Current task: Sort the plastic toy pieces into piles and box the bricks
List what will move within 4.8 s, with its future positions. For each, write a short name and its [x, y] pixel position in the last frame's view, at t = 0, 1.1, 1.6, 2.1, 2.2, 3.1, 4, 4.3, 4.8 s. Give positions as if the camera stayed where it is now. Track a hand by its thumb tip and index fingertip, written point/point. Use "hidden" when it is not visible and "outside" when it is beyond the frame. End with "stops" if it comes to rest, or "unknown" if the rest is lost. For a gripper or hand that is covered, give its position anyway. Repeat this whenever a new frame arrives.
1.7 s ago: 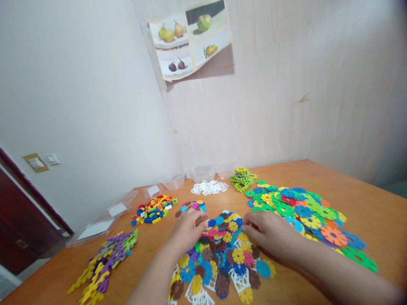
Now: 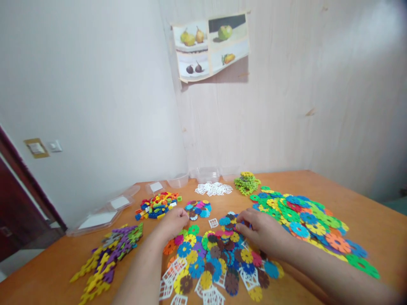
white square lattice piece: [213, 223] [213, 223] [212, 224] [207, 193] [209, 190] hidden hidden hidden hidden
small blue flower disc: hidden hidden hidden [223, 222] [223, 222] [223, 222] [223, 221] [219, 221] [213, 219]
right hand: [239, 225]/[239, 227] [209, 208]/[209, 210] [219, 230]/[218, 221] [211, 203]/[214, 200] [213, 194]/[215, 192] [229, 218]/[233, 215] [219, 220]/[222, 216] [220, 223]/[222, 218] [214, 218]/[216, 217]

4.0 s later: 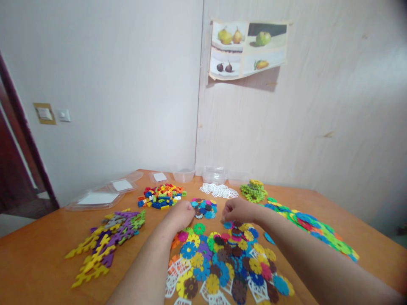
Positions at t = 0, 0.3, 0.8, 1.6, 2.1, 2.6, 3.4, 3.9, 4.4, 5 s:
green flower disc: [199, 229] [199, 229] [199, 229] [199, 229] [199, 229] [198, 228] [273, 207] hidden hidden hidden
small blue flower disc: [228, 225] [224, 223] [218, 220] hidden hidden hidden hidden hidden hidden hidden
small pink flower disc: hidden hidden [218, 226] [217, 225] [208, 207] hidden hidden hidden hidden hidden
small yellow flower disc: hidden hidden hidden hidden hidden hidden hidden hidden [248, 229] [215, 211]
left hand: [192, 214]/[190, 218] [192, 214]/[190, 219] [193, 214]/[191, 218] [192, 219]/[191, 223] [193, 220]/[193, 224] [189, 219]/[188, 223] [189, 218]/[187, 220] [189, 217]/[188, 220] [189, 218]/[188, 221] [189, 222]/[188, 221]
right hand: [224, 222]/[228, 219] [225, 225]/[228, 221] [219, 220]/[223, 219] [222, 230]/[222, 224] [210, 209]/[212, 208] [201, 235]/[203, 226] [279, 209]/[274, 209] [297, 215]/[293, 213] [247, 237]/[254, 236] [216, 216]/[219, 217]

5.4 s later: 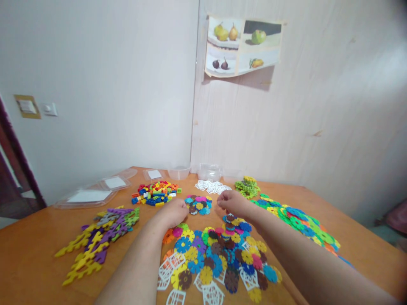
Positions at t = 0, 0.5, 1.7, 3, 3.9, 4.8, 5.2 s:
small brown flower disc: [230, 218] [230, 215] [200, 205] hidden hidden hidden hidden
right hand: [220, 206]/[220, 206] [231, 220]/[235, 220] [240, 223]/[244, 218] [224, 207]/[226, 208] [236, 220]/[240, 222] [226, 223]/[230, 218] [223, 211]/[227, 212]

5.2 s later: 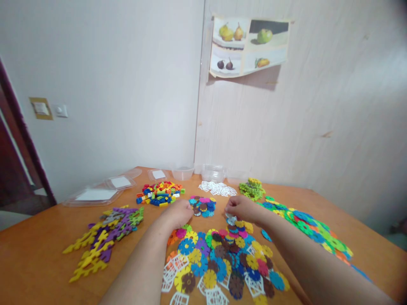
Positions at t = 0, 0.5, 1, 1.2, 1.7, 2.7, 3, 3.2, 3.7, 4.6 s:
small pale blue flower disc: [230, 219] [207, 206] [207, 206] [207, 206] hidden hidden hidden hidden hidden hidden
small yellow flower disc: hidden hidden [238, 221] [235, 216] [208, 206] [208, 206] hidden hidden hidden hidden
small yellow flower disc: hidden hidden hidden hidden hidden [233, 214] [208, 204] stops
right hand: [226, 212]/[231, 213] [227, 206]/[229, 206] [240, 228]/[242, 220] [235, 218]/[238, 214] [218, 204]/[219, 200] [232, 213]/[238, 212] [214, 205]/[216, 206] [221, 205]/[224, 207] [245, 224]/[250, 222] [226, 213]/[229, 214]

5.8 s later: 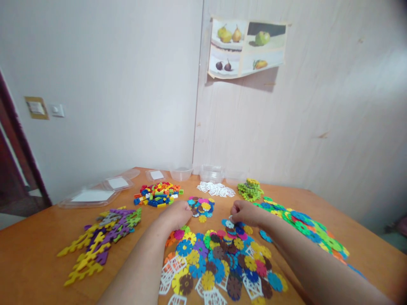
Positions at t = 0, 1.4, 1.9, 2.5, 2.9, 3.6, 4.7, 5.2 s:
small pale blue flower disc: [230, 224] [209, 218] stops
right hand: [233, 222]/[236, 217] [226, 226]/[232, 224] [217, 216]/[220, 217] [226, 226]/[228, 222] [226, 227]/[226, 220] [229, 210]/[228, 207] [223, 214]/[223, 209] [226, 222]/[232, 221]

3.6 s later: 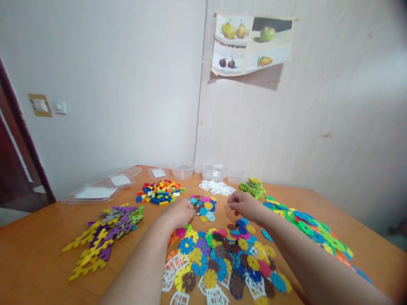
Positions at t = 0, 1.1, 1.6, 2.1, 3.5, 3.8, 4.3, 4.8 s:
small brown flower disc: hidden hidden [229, 223] [220, 213] [211, 212] stops
right hand: [231, 209]/[231, 206] [226, 213]/[225, 208] [228, 221]/[234, 220] [222, 215]/[226, 216] [242, 223]/[245, 221] [243, 222]/[246, 219] [243, 221]/[248, 219] [242, 224]/[246, 222]

